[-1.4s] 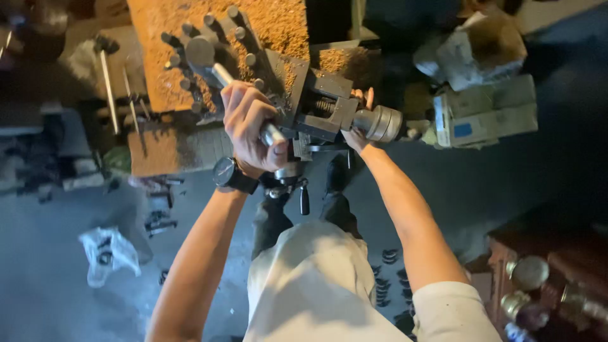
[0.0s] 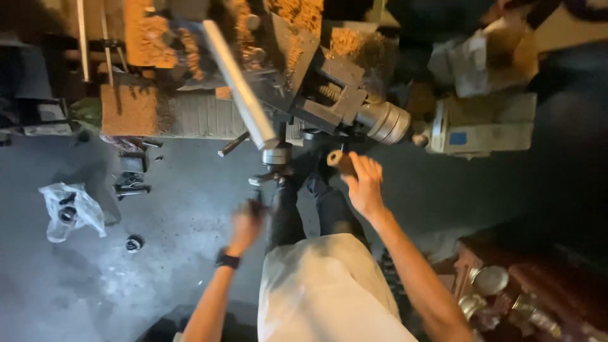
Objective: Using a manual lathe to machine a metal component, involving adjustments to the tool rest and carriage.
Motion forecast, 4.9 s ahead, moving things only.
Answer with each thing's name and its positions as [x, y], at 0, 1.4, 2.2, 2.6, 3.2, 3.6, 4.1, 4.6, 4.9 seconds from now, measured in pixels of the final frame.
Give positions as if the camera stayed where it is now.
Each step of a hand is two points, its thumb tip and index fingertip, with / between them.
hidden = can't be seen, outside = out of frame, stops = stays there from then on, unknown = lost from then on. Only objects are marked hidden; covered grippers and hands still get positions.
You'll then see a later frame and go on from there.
cross-slide crank with silver dial: [272, 176] [284, 187] [275, 186] [283, 195] [280, 187] [301, 195] [277, 208] [273, 199] [272, 195]
black carriage handwheel: [325, 136] [325, 136] [325, 136] [349, 152] [334, 151] [351, 154] [331, 162] [334, 155] [334, 155]
left hand: [265, 208]/[260, 207] [294, 201]/[287, 195] [269, 217]/[258, 206] [270, 215]/[261, 211] [275, 205]/[266, 196] [278, 222]/[265, 211] [266, 224]/[260, 216] [258, 228]/[250, 221] [267, 215]/[259, 212]
right hand: [344, 174]/[351, 153] [358, 179]/[362, 170] [362, 168]/[356, 174] [360, 172]/[356, 171] [352, 170]/[347, 174] [371, 178]/[369, 188] [345, 186]/[352, 183] [342, 193]/[340, 189] [344, 192]/[342, 188]

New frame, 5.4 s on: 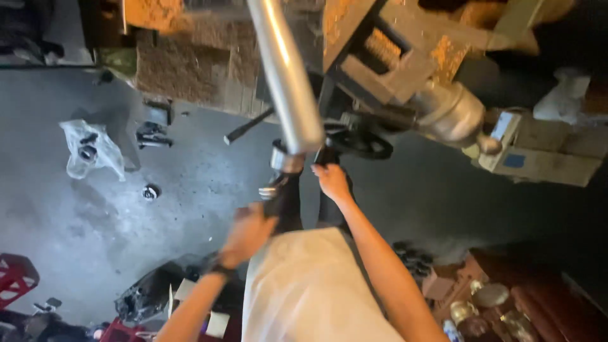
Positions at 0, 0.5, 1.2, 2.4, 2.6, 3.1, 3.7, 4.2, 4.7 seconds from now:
cross-slide crank with silver dial: [277, 182] [296, 201] [319, 191] [293, 176] [296, 179] [284, 167] [279, 163] stops
black carriage handwheel: [357, 142] [347, 155] [380, 148] [348, 142] [354, 145] [356, 130] [345, 127] [349, 125] [351, 126]
left hand: [285, 215]/[275, 204] [290, 217]/[283, 207] outside [302, 178]/[300, 177] [273, 183]/[271, 181] [277, 175]/[264, 153] [271, 169]/[267, 165] [279, 166]/[270, 166] [279, 164]/[271, 164]
right hand: [314, 167]/[321, 175] [322, 167]/[324, 167] [395, 170]/[394, 179] [354, 171]/[357, 176] [377, 164]/[368, 173] [377, 124]/[374, 129] [366, 124]/[381, 130] [371, 121]/[378, 124] [369, 123]/[377, 125]

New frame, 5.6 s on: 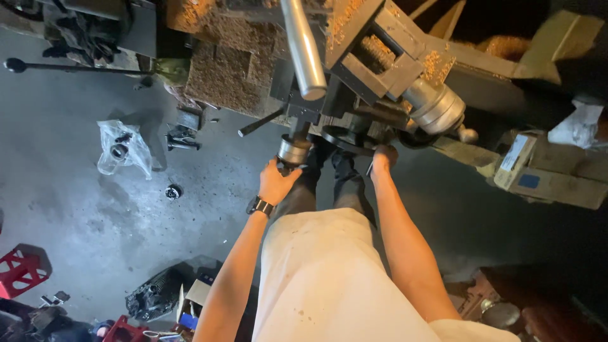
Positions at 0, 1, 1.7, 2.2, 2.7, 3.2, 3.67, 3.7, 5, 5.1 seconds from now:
tool post with long silver lever: [301, 41] [301, 41] outside outside [302, 2] stops
black carriage handwheel: [354, 143] [360, 132] stops
dark metal cylinder with socket hole: [383, 114] [383, 114] [383, 114] [383, 114] [383, 114] [423, 101] [236, 139] [228, 135] outside outside
small black switch lever: [46, 4] [46, 4] outside [53, 7] stops
left hand: [299, 170]/[281, 159] [265, 142]/[245, 130] [94, 6]/outside [199, 110]/[209, 117] [205, 156]/[209, 147] [198, 40]/[197, 23] outside outside [163, 0]/[182, 11] [201, 16]/[216, 10]
right hand: [378, 146]/[381, 145] [406, 148]/[405, 148] outside [209, 78]/[206, 60] [359, 137]/[366, 126] [386, 111]/[409, 97] [235, 148]/[241, 137] [224, 148]/[230, 137] [135, 14]/[165, 19] outside

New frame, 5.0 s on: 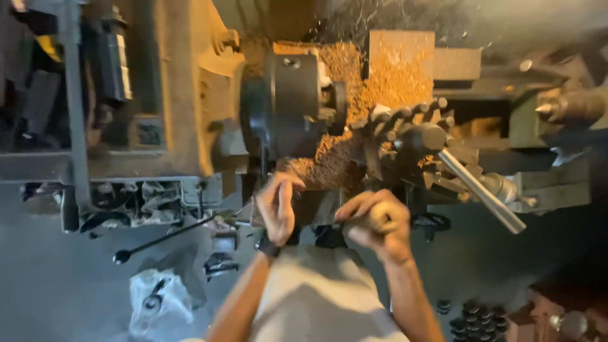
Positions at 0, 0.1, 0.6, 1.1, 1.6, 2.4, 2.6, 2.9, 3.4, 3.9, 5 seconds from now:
cross-slide crank with silver dial: [390, 259] [390, 259] [390, 259] [390, 259] [390, 259] [390, 259] [390, 259] [390, 259] [390, 259] [381, 252] [376, 250]
black carriage handwheel: [429, 222] [429, 222] [429, 222] [429, 222] [429, 222] [429, 222] [429, 222] [429, 222] [429, 222] [396, 208] [415, 208]
dark metal cylinder with socket hole: [372, 220] [404, 163] [267, 64] [266, 62] [378, 254] [446, 167] [455, 172] [473, 183] stops
round lathe chuck holding metal ring: [295, 105] [303, 102] [309, 113] [309, 113] [300, 85] stops
small black switch lever: [200, 201] [200, 201] [200, 201] [200, 201] [200, 201] [200, 201] [200, 201] [203, 165] [201, 171] [200, 179] [200, 179]
left hand: [287, 182]/[299, 184] [283, 174]/[292, 166] [262, 140]/[281, 126] [276, 141]/[289, 127] [298, 192]/[306, 197] [400, 194]/[400, 189] [299, 175]/[291, 173] [224, 161]/[199, 154] [232, 184]/[221, 195] [384, 267]/[363, 255] [356, 258]/[347, 246]
right hand: [373, 222]/[362, 212] [365, 165]/[377, 163] [261, 67]/[269, 59] [260, 67]/[266, 58] [369, 240]/[364, 242] [423, 184]/[422, 165] [439, 201]/[445, 185] [409, 243]/[404, 232] [428, 231]/[423, 227] [398, 227]/[399, 216] [419, 228]/[416, 235]

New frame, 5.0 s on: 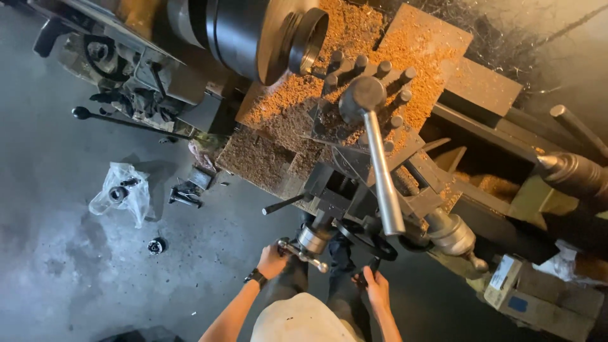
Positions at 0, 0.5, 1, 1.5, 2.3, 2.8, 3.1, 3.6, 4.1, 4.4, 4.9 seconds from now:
cross-slide crank with silver dial: [303, 256] [305, 254] [305, 247] [308, 246] [307, 245] [305, 246] [304, 244] [303, 243] [299, 244] [296, 247] [291, 248]
black carriage handwheel: [366, 239] [368, 239] [361, 230] [359, 228] [358, 227] [358, 227] [358, 227] [359, 227] [358, 227] [354, 228] [353, 231]
left hand: [287, 255]/[288, 242] [298, 253]/[290, 245] [295, 247]/[291, 243] [298, 248]/[292, 243] [301, 247]/[292, 243] [303, 247]/[295, 244] [301, 247]/[293, 242] [299, 247]/[292, 247] [310, 238]/[307, 236] [308, 241]/[303, 238] [303, 241]/[297, 238]
right hand: [367, 268]/[361, 273] [377, 239]/[379, 238] [374, 231]/[389, 242] [375, 234]/[383, 238] [378, 233]/[381, 238] [378, 231]/[381, 235] [379, 232]/[380, 234] [378, 232]/[379, 234] [379, 232]/[376, 234] [377, 235]/[377, 234] [379, 237]/[377, 227]

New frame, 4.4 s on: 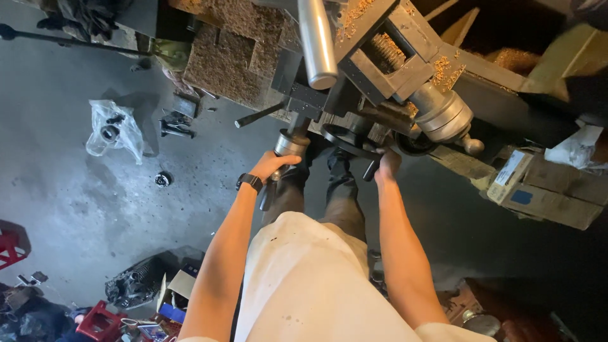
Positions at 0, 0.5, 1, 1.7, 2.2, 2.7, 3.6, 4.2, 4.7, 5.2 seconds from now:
left hand: [297, 159]/[294, 158] [291, 159]/[287, 158] [349, 158]/[342, 164] [351, 129]/[345, 136] [355, 139]/[337, 135] [361, 132]/[348, 133] [362, 134]/[330, 126] [340, 123]/[337, 125] [354, 132]/[343, 138] [346, 125]/[347, 137]
right hand: [381, 149]/[381, 149] [380, 147]/[379, 138] [369, 148]/[380, 130] [366, 154]/[376, 139] [367, 154]/[379, 139] [371, 155]/[383, 140] [361, 152]/[373, 148] [368, 154]/[375, 143] [353, 149]/[363, 144] [370, 156]/[383, 143]

